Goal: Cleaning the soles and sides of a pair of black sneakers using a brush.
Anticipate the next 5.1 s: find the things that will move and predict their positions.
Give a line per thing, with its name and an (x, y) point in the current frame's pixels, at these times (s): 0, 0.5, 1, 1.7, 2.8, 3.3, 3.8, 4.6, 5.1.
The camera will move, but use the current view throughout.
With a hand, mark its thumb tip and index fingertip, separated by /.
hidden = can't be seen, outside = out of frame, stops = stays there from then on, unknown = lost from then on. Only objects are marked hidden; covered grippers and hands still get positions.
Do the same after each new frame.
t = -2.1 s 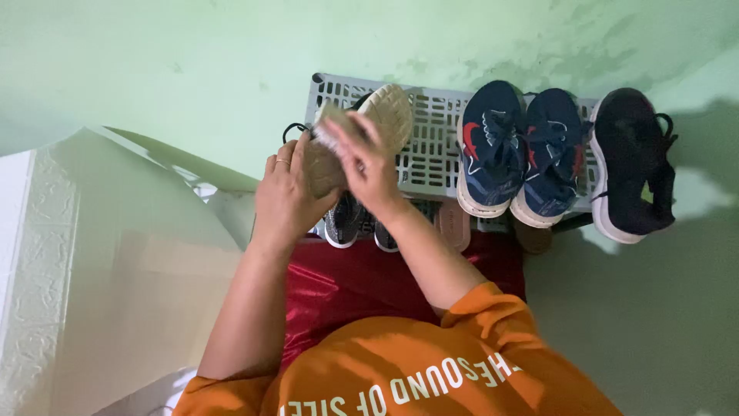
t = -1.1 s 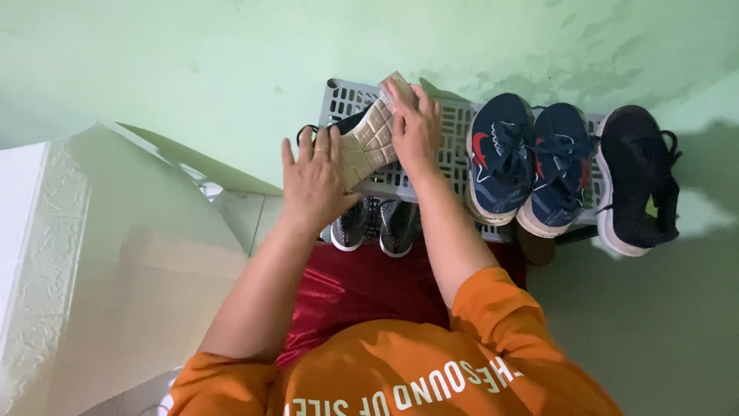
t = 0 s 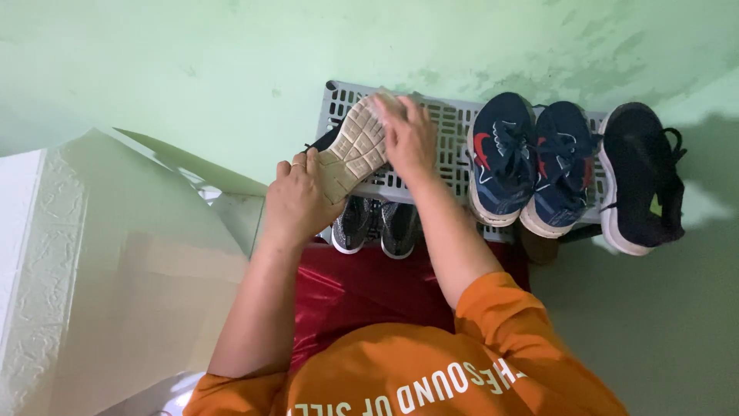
small scrub brush: (389, 110) (343, 131) (389, 96) (381, 123) (302, 205) (373, 131) (319, 171) (383, 90) (353, 129)
left hand: (342, 205)/(310, 153) (340, 204)/(309, 157) (337, 198)/(310, 151) (336, 208)/(309, 157) (341, 221)/(303, 166) (337, 213)/(300, 165) (334, 212)/(297, 163) (336, 210)/(303, 156) (334, 207)/(304, 154)
right hand: (390, 122)/(382, 110) (345, 147)/(322, 130) (395, 105)/(382, 77) (382, 139)/(368, 119) (309, 213)/(285, 214) (379, 145)/(358, 129) (323, 183)/(301, 175) (388, 110)/(378, 105) (356, 139)/(332, 125)

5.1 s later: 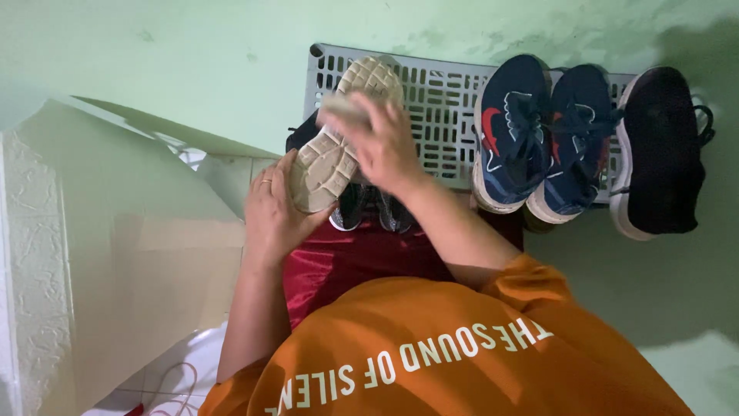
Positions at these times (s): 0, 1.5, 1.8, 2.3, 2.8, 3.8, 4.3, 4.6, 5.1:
black sneaker with white sole: (339, 139) (340, 139) (343, 138) (341, 140) (343, 128) (344, 168) (335, 158) (332, 167) (335, 171)
small scrub brush: (345, 112) (393, 81) (318, 171) (380, 49) (323, 162) (413, 78) (333, 161) (388, 84) (401, 93)
left hand: (330, 203)/(291, 150) (334, 210)/(297, 156) (337, 207)/(292, 164) (332, 203)/(290, 152) (316, 187)/(292, 151) (311, 213)/(295, 175) (296, 200)/(288, 174) (294, 197)/(284, 170) (304, 202)/(283, 170)
right hand: (349, 122)/(321, 111) (402, 93)/(387, 68) (325, 180)/(299, 174) (386, 71)/(375, 53) (326, 176)/(297, 177) (413, 99)/(408, 83) (330, 173)/(307, 166) (390, 103)/(379, 80) (406, 112)/(401, 83)

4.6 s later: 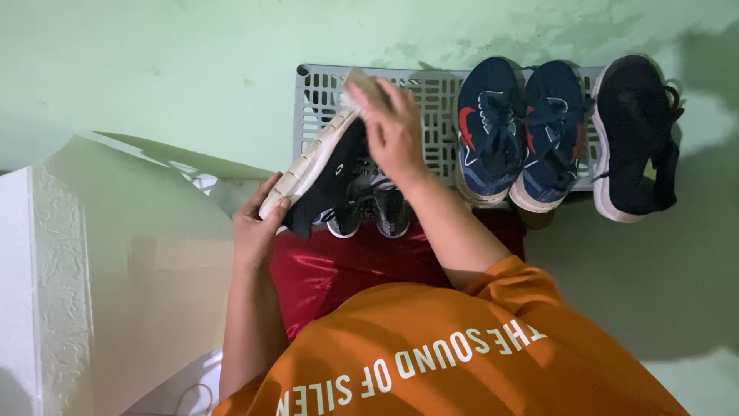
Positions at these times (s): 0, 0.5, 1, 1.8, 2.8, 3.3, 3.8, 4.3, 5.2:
small scrub brush: (364, 91) (374, 97) (305, 174) (341, 130) (371, 97) (311, 150) (374, 97) (318, 171) (370, 109)
left hand: (286, 201)/(276, 177) (292, 203)/(274, 175) (311, 215)/(274, 170) (317, 223)/(249, 160) (309, 236)/(267, 178) (315, 231)/(272, 180) (309, 233)/(266, 178) (310, 224)/(265, 177) (323, 218)/(300, 165)
right hand: (368, 109)/(355, 88) (382, 114)/(373, 88) (313, 187)/(283, 181) (348, 142)/(319, 129) (378, 110)/(361, 90) (317, 160)/(286, 152) (380, 111)/(366, 95) (328, 182)/(302, 174) (379, 121)/(360, 102)

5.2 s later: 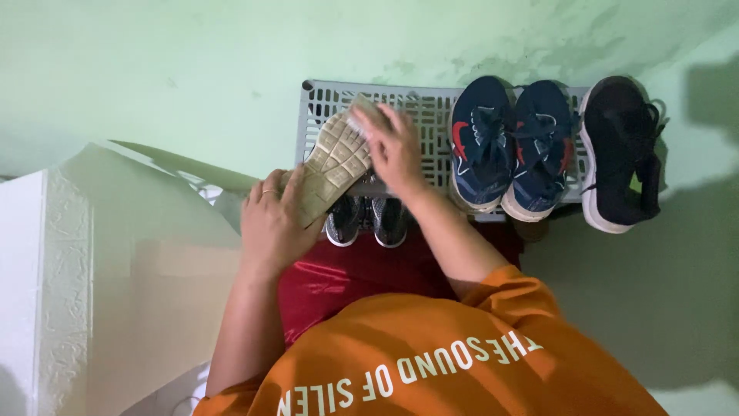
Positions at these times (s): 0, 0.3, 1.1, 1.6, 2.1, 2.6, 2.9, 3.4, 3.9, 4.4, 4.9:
black sneaker with white sole: (326, 171) (318, 172) (320, 181) (316, 176) (314, 177) (319, 170) (316, 187) (329, 165) (336, 174) (328, 175) (324, 178)
small scrub brush: (367, 117) (291, 195) (362, 106) (310, 160) (364, 101) (289, 184) (348, 107) (388, 106) (315, 167) (382, 90) (318, 142)
left hand: (321, 218)/(300, 167) (309, 220)/(290, 197) (305, 220)/(287, 180) (300, 215)/(281, 182) (301, 213)/(279, 181) (296, 215)/(288, 199) (297, 221)/(289, 197) (284, 195)/(308, 194) (309, 198)/(304, 185) (293, 201)/(293, 188) (307, 187)/(304, 171)
right hand: (376, 129)/(358, 110) (295, 211)/(269, 204) (371, 118)/(355, 95) (311, 169)/(284, 163) (373, 113)/(360, 86) (297, 197)/(267, 191) (351, 121)/(333, 102) (395, 111)/(401, 80) (318, 180)/(295, 177) (386, 108)/(379, 83) (321, 151)/(293, 147)

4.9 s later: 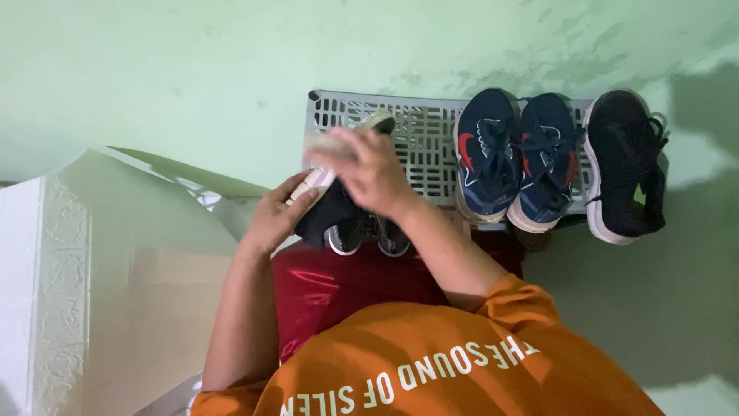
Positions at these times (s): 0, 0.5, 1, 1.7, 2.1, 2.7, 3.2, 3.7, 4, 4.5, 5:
black sneaker with white sole: (333, 185) (326, 173) (329, 155) (313, 143) (325, 149) (319, 157) (329, 156) (330, 159) stops
small scrub brush: (329, 149) (374, 96) (383, 115) (386, 111) (340, 140) (355, 121) (329, 100) (336, 115) (383, 94) (316, 127) (347, 102)
left hand: (316, 193)/(312, 178) (300, 173)/(313, 151) (332, 207)/(320, 145) (296, 168)/(286, 137) (309, 180)/(307, 181) (302, 194)/(301, 158) (312, 179)/(336, 147) (328, 195)/(340, 155) (330, 196)/(343, 153) (332, 192)/(335, 162) (337, 199)/(342, 155)
right hand: (331, 158)/(305, 154) (378, 111)/(373, 87) (386, 116)/(388, 89) (389, 119)/(391, 91) (344, 156)/(321, 147) (366, 135)/(350, 117) (335, 114)/(321, 93) (337, 130)/(319, 110) (387, 116)/(376, 92) (318, 142)/(298, 128) (349, 117)/(333, 96)

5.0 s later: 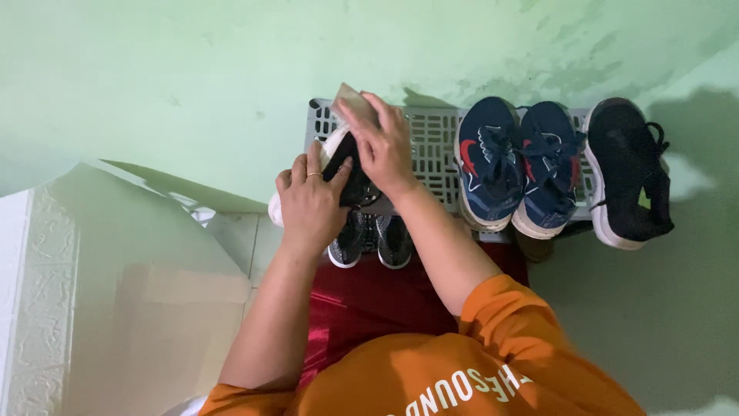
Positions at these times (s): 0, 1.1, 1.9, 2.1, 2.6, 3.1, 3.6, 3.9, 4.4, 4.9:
black sneaker with white sole: (330, 169) (325, 167) (323, 169) (324, 166) (320, 148) (331, 163) (334, 162) (335, 164) (331, 160) (330, 144)
small scrub brush: (353, 109) (367, 117) (351, 116) (375, 105) (385, 107) (365, 112) (382, 111) (369, 110) (373, 111) (337, 200)
left hand: (342, 209)/(348, 163) (335, 198)/(345, 156) (334, 202)/(342, 161) (336, 202)/(344, 156) (303, 176)/(301, 129) (315, 187)/(316, 157) (322, 195)/(316, 154) (325, 194)/(321, 147) (317, 190)/(308, 154) (309, 155)/(316, 175)
right hand: (354, 124)/(339, 102) (365, 135)/(352, 118) (352, 134)/(337, 118) (373, 121)/(364, 100) (392, 120)/(391, 93) (368, 131)/(360, 106) (387, 125)/(382, 102) (370, 126)/(363, 103) (375, 126)/(369, 101) (342, 212)/(325, 196)

